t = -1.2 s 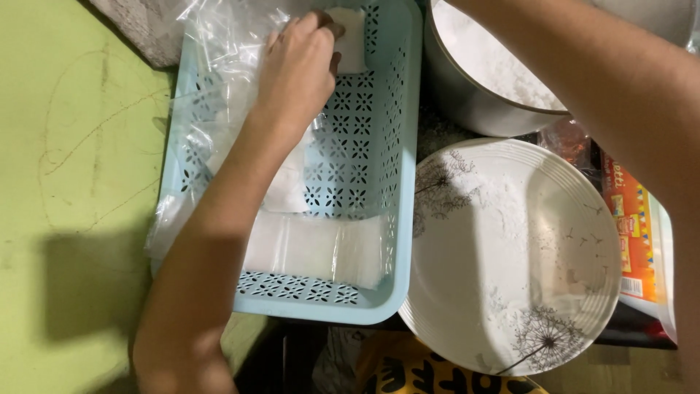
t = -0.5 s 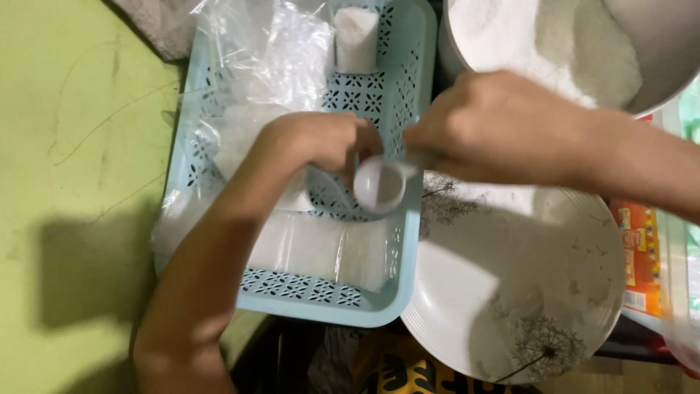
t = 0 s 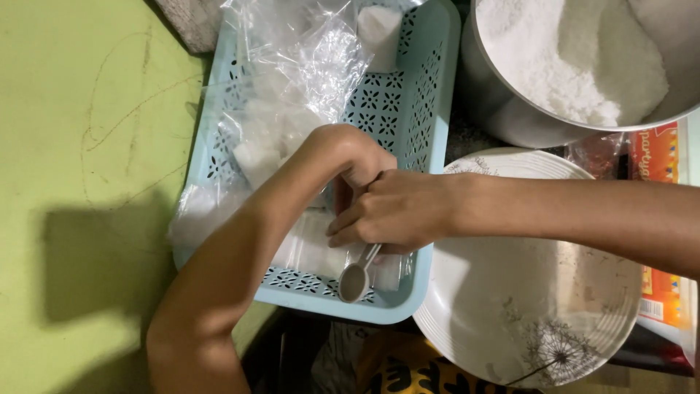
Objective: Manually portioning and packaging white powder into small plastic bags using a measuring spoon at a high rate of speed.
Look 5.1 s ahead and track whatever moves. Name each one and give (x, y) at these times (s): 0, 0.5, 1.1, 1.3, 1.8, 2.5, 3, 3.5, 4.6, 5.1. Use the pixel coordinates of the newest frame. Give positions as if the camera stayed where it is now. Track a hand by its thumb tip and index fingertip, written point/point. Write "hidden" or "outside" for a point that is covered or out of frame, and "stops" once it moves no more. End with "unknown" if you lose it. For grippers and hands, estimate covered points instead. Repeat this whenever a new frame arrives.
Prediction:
white plastic measuring spoon: (359, 274) (363, 270) (353, 259) (375, 245) (536, 228) (556, 195) (545, 188) (550, 173) (550, 220) (554, 212)
empty clear plastic bag: (334, 250) (334, 245) (340, 244) (354, 240) (459, 232) (485, 181) (498, 167) (513, 234) (517, 252) (506, 257)
left hand: (335, 230)/(371, 207) (346, 228)/(387, 200) (357, 202)/(372, 195) (394, 195)/(405, 197) (459, 208)/(455, 215) (439, 164)/(432, 157) (476, 149)/(486, 134) (511, 209)/(523, 150) (520, 214)/(517, 175) (515, 222)/(500, 191)
right hand: (369, 259)/(335, 247) (385, 243)/(387, 249) (376, 230)/(369, 231) (398, 221)/(382, 218) (559, 187)/(524, 195) (580, 212)/(570, 191) (556, 205)/(541, 168) (543, 194)/(543, 162) (562, 215)/(549, 198) (554, 229)/(547, 188)

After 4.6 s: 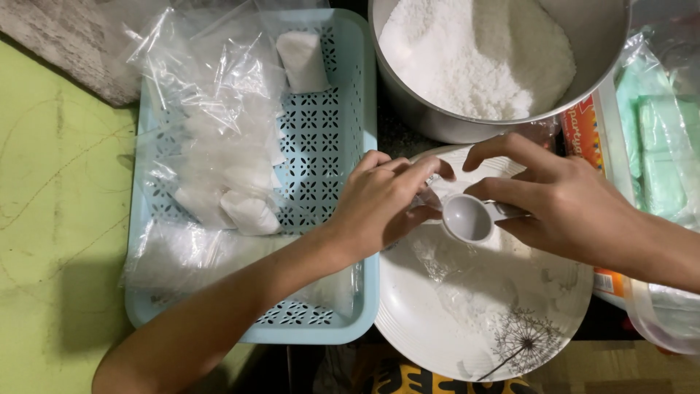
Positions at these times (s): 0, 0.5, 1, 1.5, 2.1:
white plastic measuring spoon: (479, 217) (479, 209) outside (452, 58) (446, 82)
left hand: (448, 216)/(443, 177) (450, 223)/(435, 193) (444, 218)/(444, 198) stops
right hand: (489, 210)/(473, 195) (482, 225)/(468, 187) outside (483, 27)/(465, 33) (475, 54)/(451, 64)

